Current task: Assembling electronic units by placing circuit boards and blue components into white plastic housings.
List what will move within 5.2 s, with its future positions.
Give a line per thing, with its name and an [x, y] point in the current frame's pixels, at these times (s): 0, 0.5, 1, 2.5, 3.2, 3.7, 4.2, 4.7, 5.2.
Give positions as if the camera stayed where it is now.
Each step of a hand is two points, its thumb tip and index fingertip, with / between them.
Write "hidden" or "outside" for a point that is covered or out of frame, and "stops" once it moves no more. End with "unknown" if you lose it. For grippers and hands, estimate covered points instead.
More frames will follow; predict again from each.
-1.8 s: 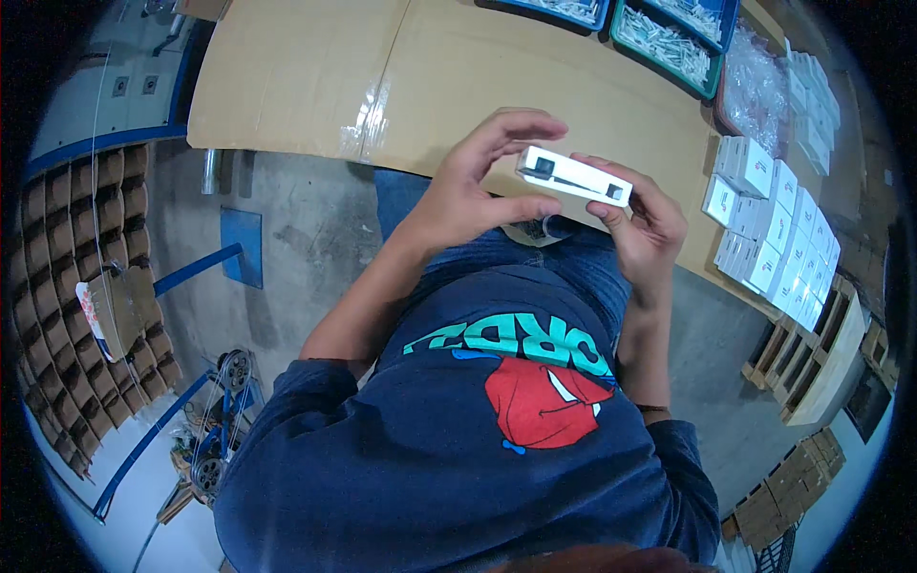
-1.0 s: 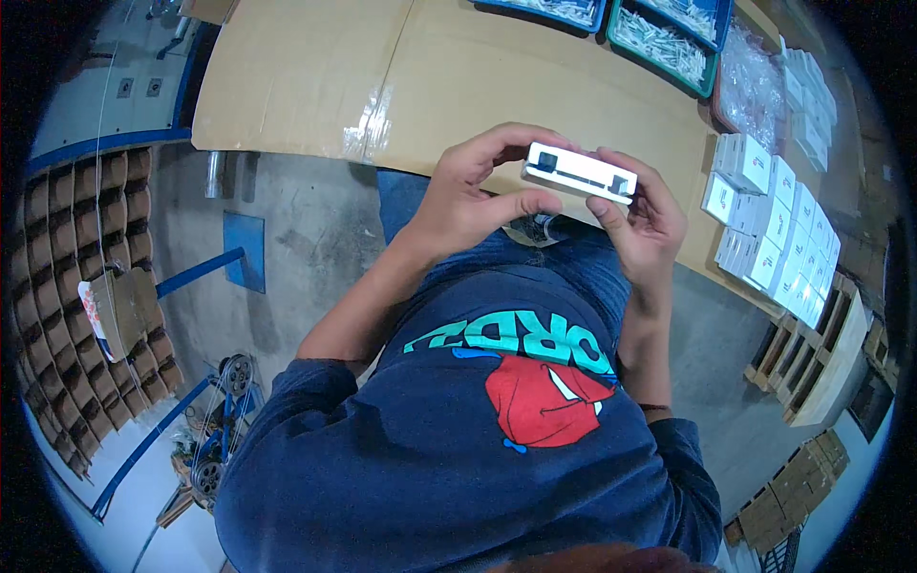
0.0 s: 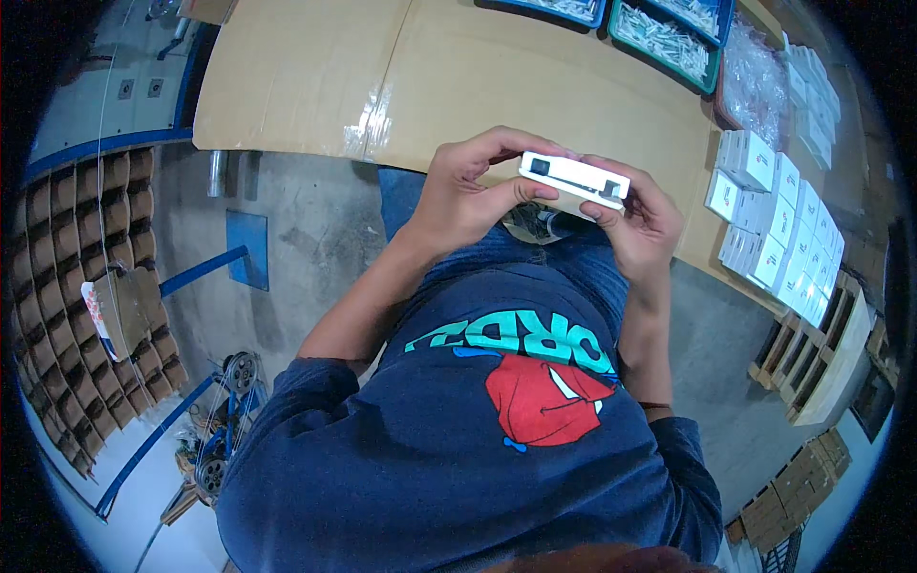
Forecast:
white plastic housing unit: [573, 183] [575, 182] [573, 184] [574, 169] [597, 142] [585, 138] [589, 143] [580, 162] [565, 171]
left hand: [546, 193]/[550, 152] [550, 194]/[555, 153] [549, 196]/[555, 154] [560, 183]/[561, 138] [565, 165]/[564, 134] [562, 162]/[556, 130] [558, 161]/[556, 127] [538, 156]/[590, 167] [536, 189]/[531, 147]
right hand: [578, 207]/[591, 162] [583, 204]/[593, 163] [583, 204]/[591, 165] [585, 193]/[596, 155] [600, 170]/[617, 125] [597, 163]/[606, 132] [603, 154]/[608, 129] [605, 165]/[613, 131] [568, 201]/[576, 179]

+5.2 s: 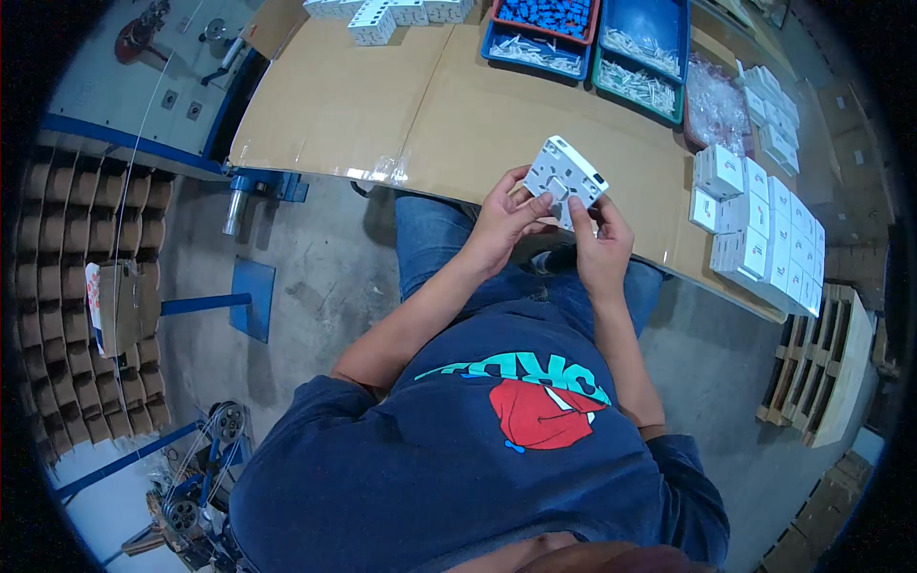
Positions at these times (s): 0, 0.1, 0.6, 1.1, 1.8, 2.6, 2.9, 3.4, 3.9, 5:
white plastic housing unit: [565, 180] [565, 180] [537, 185] [466, 69] [421, 33] [412, 21] stops
left hand: [542, 193]/[536, 168] [521, 181]/[524, 165] [415, 125]/[406, 117] [420, 131]/[403, 122] stops
right hand: [569, 203]/[574, 188] [572, 200]/[574, 186] [554, 196]/[562, 177] [483, 76]/[488, 64] [433, 36]/[443, 29] [422, 30]/[437, 26] [418, 30]/[435, 27] [419, 30]/[439, 24] [419, 29]/[436, 22] [514, 120]/[513, 117]

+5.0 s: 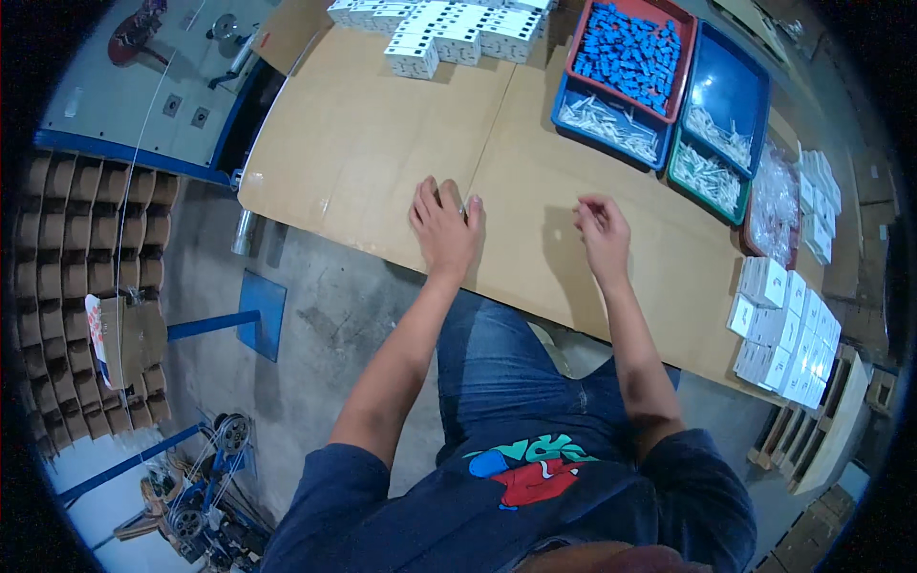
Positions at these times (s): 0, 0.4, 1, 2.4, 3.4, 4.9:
white plastic housing shell: [741, 315] [741, 315] [741, 315] [728, 330] [698, 319] [638, 342]
left hand: [476, 201]/[448, 183] [465, 195]/[443, 179] [550, 338]/[534, 333] [560, 335]/[542, 344] [624, 337]/[624, 345] [632, 319]/[640, 323]
right hand: [582, 207]/[580, 202] [615, 285]/[613, 279] [621, 290]/[614, 287] [711, 327]/[725, 332] [676, 335]/[717, 312] [634, 353]/[637, 314]

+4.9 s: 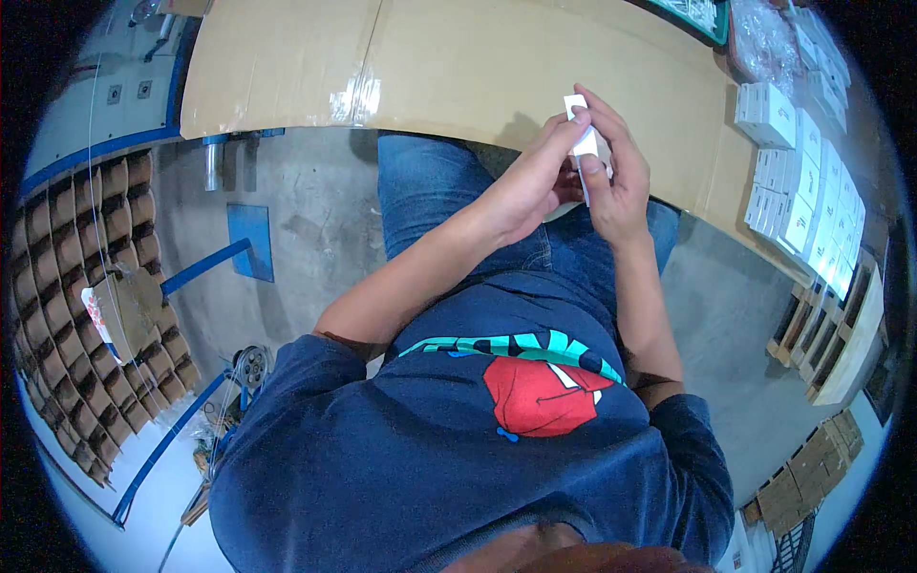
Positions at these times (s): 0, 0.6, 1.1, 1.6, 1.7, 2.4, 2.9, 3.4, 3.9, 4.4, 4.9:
white plastic housing shell: [583, 138] [592, 133] [586, 130] [583, 134] [581, 135] [576, 124] [592, 126] [580, 120] [581, 122] [579, 124] [559, 125]
left hand: [574, 114]/[598, 130] [587, 124]/[587, 117] [586, 133]/[595, 117] [584, 135]/[597, 121] [582, 137]/[593, 121] [585, 148]/[543, 75] [571, 138]/[538, 78] [565, 114]/[596, 119] [569, 118]/[588, 112] [568, 118]/[586, 111] [517, 85]/[585, 117]
right hand: [582, 154]/[580, 108] [591, 160]/[586, 104] [596, 158]/[580, 111] [602, 161]/[578, 114] [602, 162]/[578, 115] [663, 152]/[623, 78] [592, 143]/[585, 83] [578, 156]/[578, 90] [567, 166]/[574, 90] [566, 168]/[575, 88] [547, 172]/[564, 95]

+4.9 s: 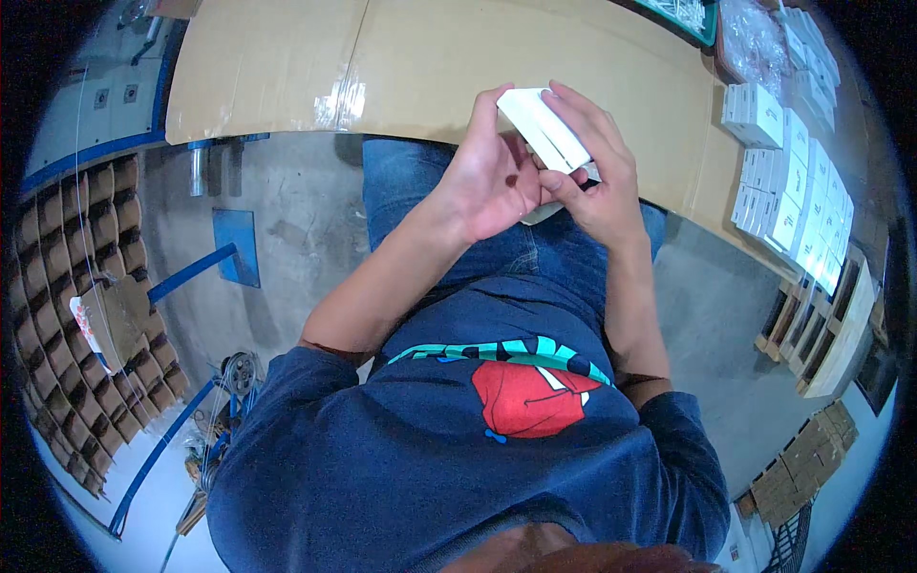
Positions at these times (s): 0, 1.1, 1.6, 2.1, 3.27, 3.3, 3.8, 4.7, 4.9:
white plastic housing shell: [545, 130] [562, 118] [566, 116] [571, 135] [552, 143] [553, 144] [552, 145] [528, 97] [539, 99]
left hand: [503, 89]/[571, 120] [581, 134]/[540, 71] [587, 140]/[535, 62] [595, 198]/[551, 68] [582, 208]/[533, 85] [582, 208]/[533, 85] [585, 214]/[531, 86] [522, 96]/[529, 67] [521, 86]/[555, 91]
right hand: [533, 177]/[550, 99] [580, 138]/[562, 87] [592, 132]/[568, 83] [583, 127]/[566, 79] [571, 139]/[545, 93] [571, 139]/[545, 94] [574, 138]/[541, 99] [606, 122]/[583, 74] [554, 141]/[563, 75]

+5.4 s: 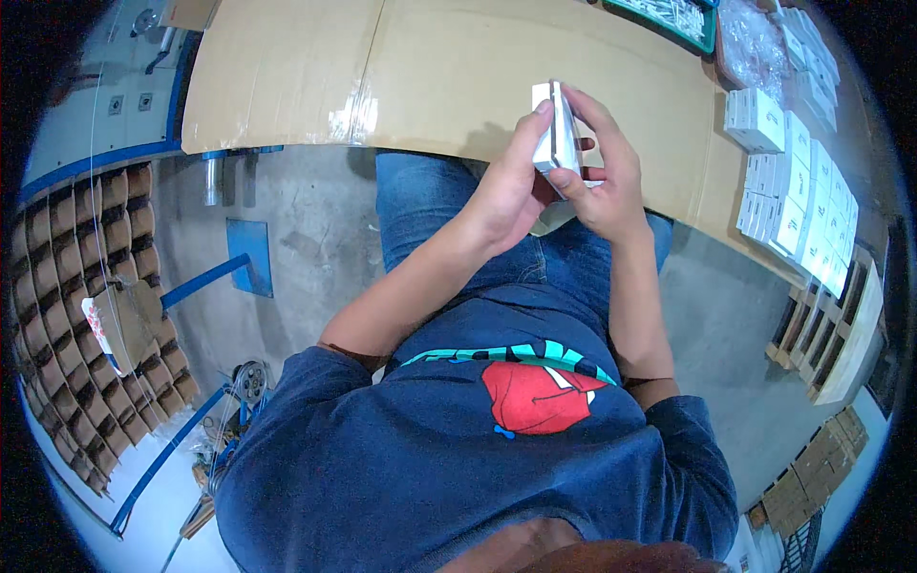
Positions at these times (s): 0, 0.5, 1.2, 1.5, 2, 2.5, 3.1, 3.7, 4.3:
left hand: [536, 100]/[579, 119] [535, 110]/[574, 117] [561, 128]/[539, 81] [580, 186]/[536, 78] [569, 137]/[559, 90] [560, 135]/[549, 84] [560, 140]/[547, 88] [556, 140]/[541, 94] [492, 85]/[559, 105]
right hand: [544, 173]/[569, 89] [558, 166]/[552, 99] [619, 148]/[589, 80] [601, 152]/[570, 89] [554, 187]/[564, 91] [547, 170]/[559, 91] [566, 155]/[556, 95] [572, 149]/[554, 97] [554, 167]/[565, 93]

